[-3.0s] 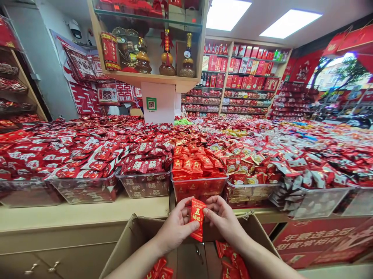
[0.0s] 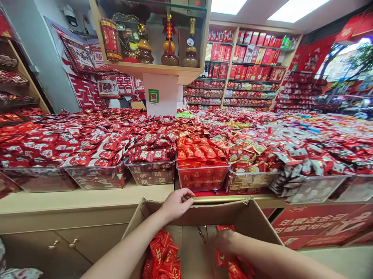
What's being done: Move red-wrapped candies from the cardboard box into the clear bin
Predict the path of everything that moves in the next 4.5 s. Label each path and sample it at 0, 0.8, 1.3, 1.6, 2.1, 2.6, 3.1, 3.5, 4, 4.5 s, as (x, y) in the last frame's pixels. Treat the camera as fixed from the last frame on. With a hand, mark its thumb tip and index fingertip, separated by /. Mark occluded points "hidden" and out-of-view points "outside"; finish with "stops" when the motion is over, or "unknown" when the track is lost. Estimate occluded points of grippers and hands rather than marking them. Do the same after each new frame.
red-wrapped candy: hidden (201, 206) (203, 208) (204, 211) (198, 206) (201, 210) (201, 209) (201, 203) (197, 202) (203, 156)
left hand: (193, 200)/(195, 199) (202, 209)/(202, 193) (203, 209)/(203, 196) (204, 212)/(203, 197) (201, 211)/(204, 201) (207, 216)/(209, 205) (207, 215)/(209, 204) (205, 203)/(205, 194) (197, 192)/(202, 194) (187, 186)/(190, 194)

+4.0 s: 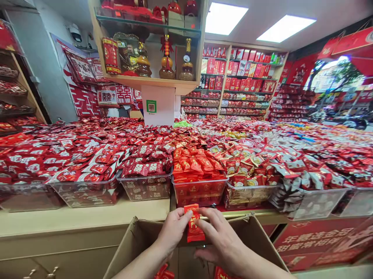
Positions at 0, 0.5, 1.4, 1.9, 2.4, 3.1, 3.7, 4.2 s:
red-wrapped candy: (194, 222) (200, 171) hidden hidden hidden hidden hidden hidden
red-wrapped candy: hidden hidden hidden hidden hidden (199, 218) (198, 219) (192, 223)
left hand: (195, 211)/(199, 212) (184, 203)/(187, 211) (187, 210)/(188, 214) (189, 216)/(192, 216) (190, 218)/(191, 217) (196, 220)/(197, 213) (196, 220)/(195, 208) (192, 211)/(188, 208)
right hand: (198, 250)/(194, 222) (204, 180)/(200, 178) (193, 154)/(188, 152) unknown

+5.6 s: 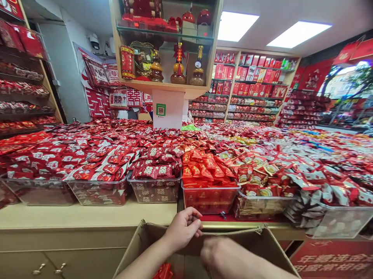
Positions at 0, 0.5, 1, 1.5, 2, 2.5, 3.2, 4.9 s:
red-wrapped candy: hidden hidden (215, 277) (210, 228) (210, 227) (207, 231) (192, 168) hidden
left hand: (202, 221)/(202, 219) (206, 230)/(207, 229) (206, 231)/(210, 222) (213, 229)/(211, 214) (205, 217)/(202, 205) (201, 214)/(199, 207) (194, 215)/(195, 213) (197, 218)/(197, 216)

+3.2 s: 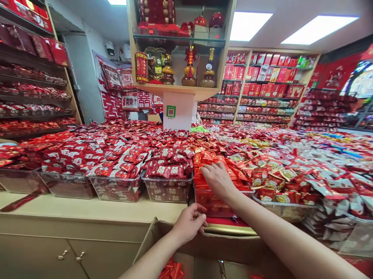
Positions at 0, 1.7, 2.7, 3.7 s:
left hand: (206, 215)/(207, 214) (209, 218)/(209, 216) (214, 212)/(223, 217) (210, 210)/(209, 214)
right hand: (205, 174)/(203, 175) outside (227, 217)/(223, 218) (222, 242)/(211, 225)

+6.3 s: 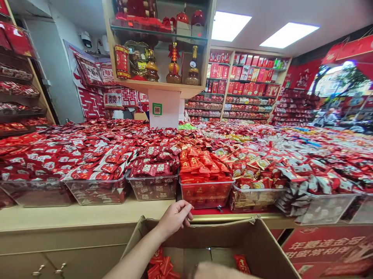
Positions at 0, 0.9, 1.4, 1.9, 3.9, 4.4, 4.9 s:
left hand: (191, 203)/(193, 209) (204, 213)/(204, 206) (200, 206)/(207, 217) (199, 203)/(197, 211) (199, 278)/(200, 256) (199, 261)/(204, 244) (201, 252)/(207, 235)

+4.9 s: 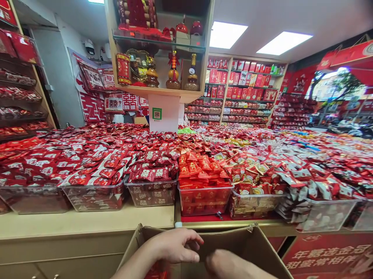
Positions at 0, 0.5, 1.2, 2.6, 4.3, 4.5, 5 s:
red-wrapped candy: hidden (205, 214) (204, 215) (203, 180) hidden hidden hidden
red-wrapped candy: hidden hidden hidden hidden outside outside (191, 257)
left hand: (200, 262)/(206, 243) (206, 226)/(207, 214) (206, 221)/(202, 210) (198, 223)/(198, 220) (200, 221)/(199, 218) (199, 221)/(199, 218) (201, 227)/(203, 223)
right hand: (204, 265)/(208, 266) (211, 201)/(213, 208) (210, 215)/(212, 202) (205, 177)/(199, 176) outside/(165, 276) outside/(170, 277) (199, 264)/(200, 254)

